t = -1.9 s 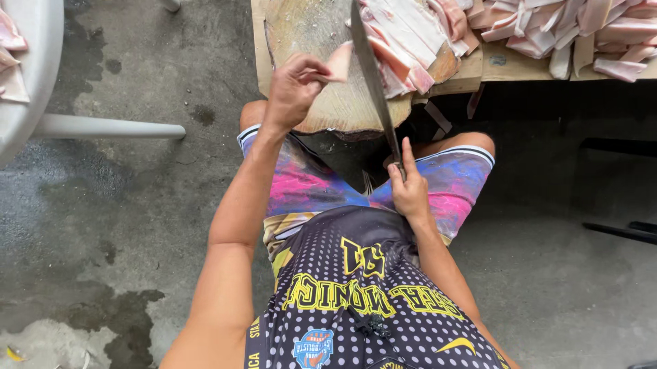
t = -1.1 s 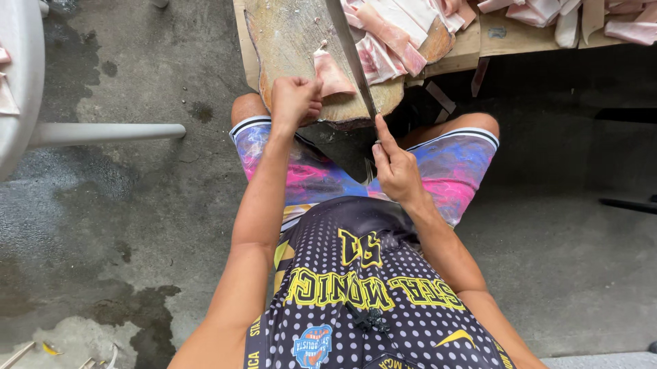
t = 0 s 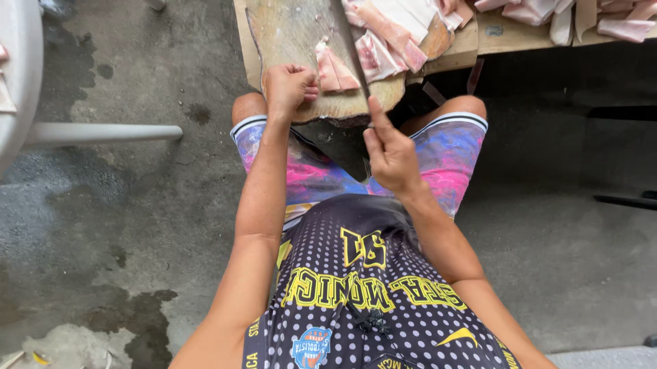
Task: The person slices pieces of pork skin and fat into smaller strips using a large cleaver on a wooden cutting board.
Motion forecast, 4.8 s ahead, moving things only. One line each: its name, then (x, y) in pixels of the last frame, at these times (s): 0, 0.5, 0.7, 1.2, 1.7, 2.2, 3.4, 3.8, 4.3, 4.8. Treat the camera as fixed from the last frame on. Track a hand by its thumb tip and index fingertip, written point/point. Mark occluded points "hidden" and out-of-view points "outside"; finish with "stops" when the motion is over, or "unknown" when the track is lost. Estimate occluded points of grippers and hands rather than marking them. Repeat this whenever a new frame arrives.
large steel cleaver: (356, 66) (343, 66) (341, 62) (330, 58) (469, 62) (468, 66) (409, 46) outside outside (454, 11)
small triangular pork piece: (334, 71) (334, 71) (334, 71) (364, 87) hidden hidden hidden hidden hidden hidden
bunch of pink and white pork strips: (390, 37) (390, 37) (390, 37) (390, 37) (384, 41) (366, 29) outside hidden hidden hidden
left hand: (311, 73)/(311, 78) (284, 75)/(283, 80) (307, 57)/(304, 58) (343, 93)/(332, 95) (355, 90)/(404, 25) (302, 112)/(372, 82) (358, 14)/outside outside unknown
right hand: (367, 133)/(374, 98) (352, 129)/(357, 96) (349, 128)/(357, 95) (353, 136)/(361, 102) (444, 125)/(468, 96) (449, 129)/(473, 100) (418, 123)/(428, 87) (497, 78)/(512, 54) (467, 79)/(485, 52) (443, 89)/(459, 57)

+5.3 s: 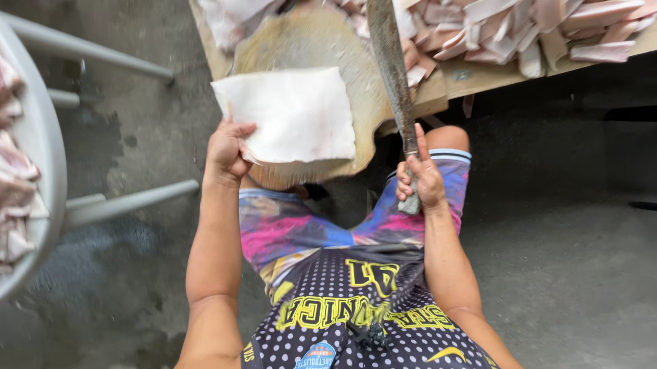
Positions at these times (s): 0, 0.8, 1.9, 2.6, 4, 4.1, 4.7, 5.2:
large steel cleaver: (400, 100) (330, 117) (345, 120) (325, 124) (314, 127) (321, 122) (321, 121) (350, 124)
rectangular white pork skin slab: (289, 115) (292, 132) (278, 134) (291, 130) (300, 121) (304, 118) (289, 120) (297, 132)
left hand: (251, 120)/(248, 95) (254, 146)/(248, 133) (245, 149)/(236, 135) (259, 132)/(255, 121) (280, 128)/(273, 113) (280, 128)/(273, 113) (267, 130)/(260, 116) (282, 137)/(272, 128)
right hand: (410, 158)/(418, 126) (353, 187)/(357, 152) (370, 190)/(368, 157) (353, 178)/(351, 151) (345, 178)/(339, 151) (349, 178)/(344, 147) (353, 188)/(348, 164) (372, 174)/(376, 142)

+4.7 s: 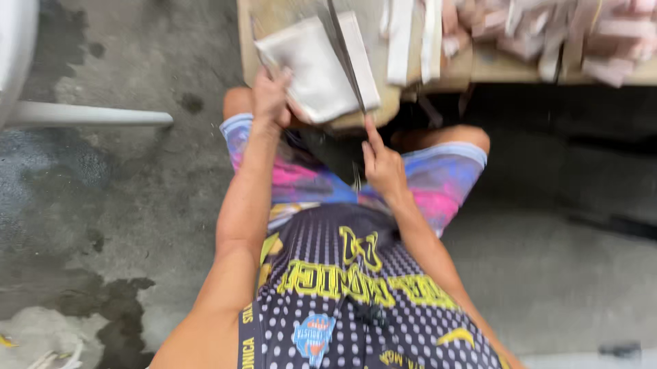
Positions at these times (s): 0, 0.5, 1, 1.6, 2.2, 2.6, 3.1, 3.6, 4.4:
large steel cleaver: (352, 78) (382, 88) (353, 84) (355, 81) (359, 80) (460, 72) (379, 86) (418, 78) (372, 75)
rectangular white pork skin slab: (310, 70) (321, 83) (327, 83) (325, 75) (328, 85) (330, 76) (319, 91) (315, 82) (317, 82)
bunch of long white pork strips: (413, 41) (409, 44) (408, 43) (408, 43) (408, 43) (408, 43) (408, 44) (393, 65) (393, 65)
left hand: (285, 73)/(279, 56) (309, 83)/(295, 71) (306, 65)/(312, 55) (291, 65)/(290, 66) (305, 64)/(308, 61) (299, 64)/(299, 63) (289, 67)/(294, 60) (289, 67)/(286, 60) (265, 67)/(267, 58)
right hand: (365, 155)/(369, 128) (392, 143)/(400, 113) (365, 147)/(372, 117) (369, 154)/(375, 131) (371, 150)/(381, 121) (410, 164)/(434, 132) (382, 141)/(392, 113) (390, 173)/(411, 148) (361, 163)/(375, 141)

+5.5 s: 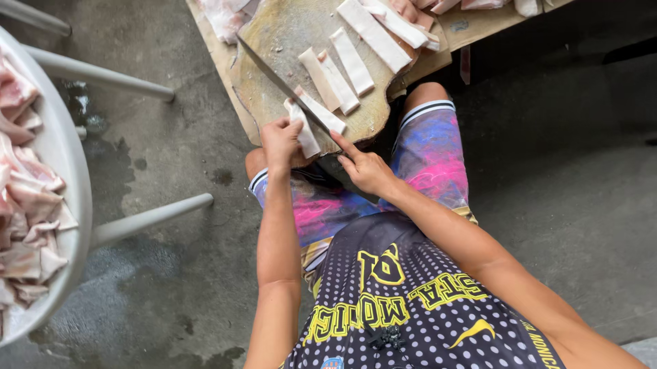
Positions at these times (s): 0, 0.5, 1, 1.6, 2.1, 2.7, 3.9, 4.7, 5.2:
large steel cleaver: (306, 108) (330, 108) (330, 120) (331, 119) (331, 119) (331, 119) (338, 96) (463, 34) (453, 28)
rectangular white pork skin slab: (303, 127) (323, 115) (321, 119) (318, 119) (313, 122) (313, 120) (304, 108) hidden hidden
bunch of long white pork strips: (354, 59) (354, 59) (354, 59) (354, 59) (354, 59) (354, 59) (354, 59) (368, 33) (361, 42)
left hand: (301, 122)/(299, 122) (342, 144)/(334, 142) (337, 134)/(313, 124) (344, 142)/(327, 125) (338, 142)/(321, 125) (336, 139)/(320, 123) (319, 136)/(301, 122) (400, 7)/outside (377, 10)/outside
right hand: (342, 160)/(337, 128) (360, 162)/(369, 119) (369, 173)/(391, 127) (426, 150)/(418, 111) (504, 119)/(422, 103) (436, 151)/(414, 113) (376, 156)/(375, 127) (451, 108)/(462, 84) (443, 109)/(452, 85)

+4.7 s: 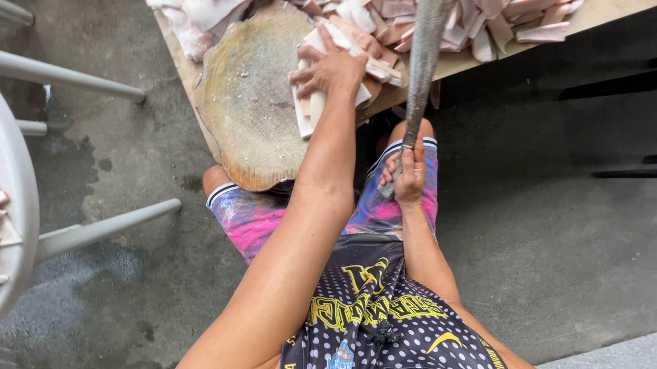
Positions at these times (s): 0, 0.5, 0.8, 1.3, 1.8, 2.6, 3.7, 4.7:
large steel cleaver: (419, 87) (411, 80) (421, 92) (401, 88) (387, 82) (393, 88) (338, 103) (441, 38)
bunch of long white pork strips: (331, 77) (333, 83) (328, 82) (302, 103) (311, 99) (309, 101) hidden hidden
left hand: (365, 53)/(316, 24) (345, 51)/(322, 37) (315, 50)/(314, 39) (305, 78)/(251, 52) (353, 71)/(303, 51) (324, 99)/(317, 55) outside outside
right hand: (408, 153)/(420, 131) (401, 153)/(411, 131) (409, 153)/(419, 132) (398, 153)/(410, 128) (389, 146)/(399, 121) (394, 147)/(404, 119) (376, 153)/(365, 145) (427, 128)/(412, 114)

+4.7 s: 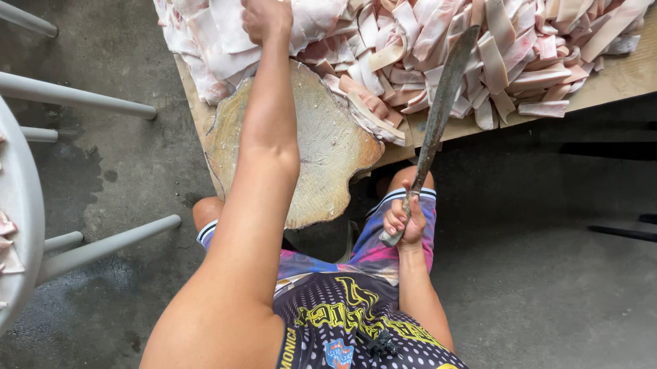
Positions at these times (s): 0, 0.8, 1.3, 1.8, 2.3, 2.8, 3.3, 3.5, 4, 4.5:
large steel cleaver: (436, 123) (351, 185) (333, 153) (325, 166) (307, 184) (303, 193) (321, 207) (298, 199) (324, 212) (311, 186)
irregular pale pork skin slab: hidden (277, 204) (277, 200) (276, 192) (274, 184) (272, 189) (277, 176) (278, 177) (277, 178) (280, 188)
left hand: outside/(252, 0) (240, 211)/(239, 194) (251, 211)/(223, 200) (250, 189)/(225, 183) (244, 187)/(241, 174) (238, 192)/(239, 183) (247, 179)/(247, 171) (247, 180)/(247, 171) (252, 176)/(252, 167) (253, 172)/(254, 164)
right hand: (418, 198)/(405, 183) (365, 244)/(365, 216) (342, 212)/(341, 201) (334, 204)/(340, 180) (326, 226)/(323, 204) (327, 241)/(325, 228) (337, 261)/(334, 252) (325, 243)/(318, 236) (337, 268)/(339, 256) (336, 224)/(335, 201)

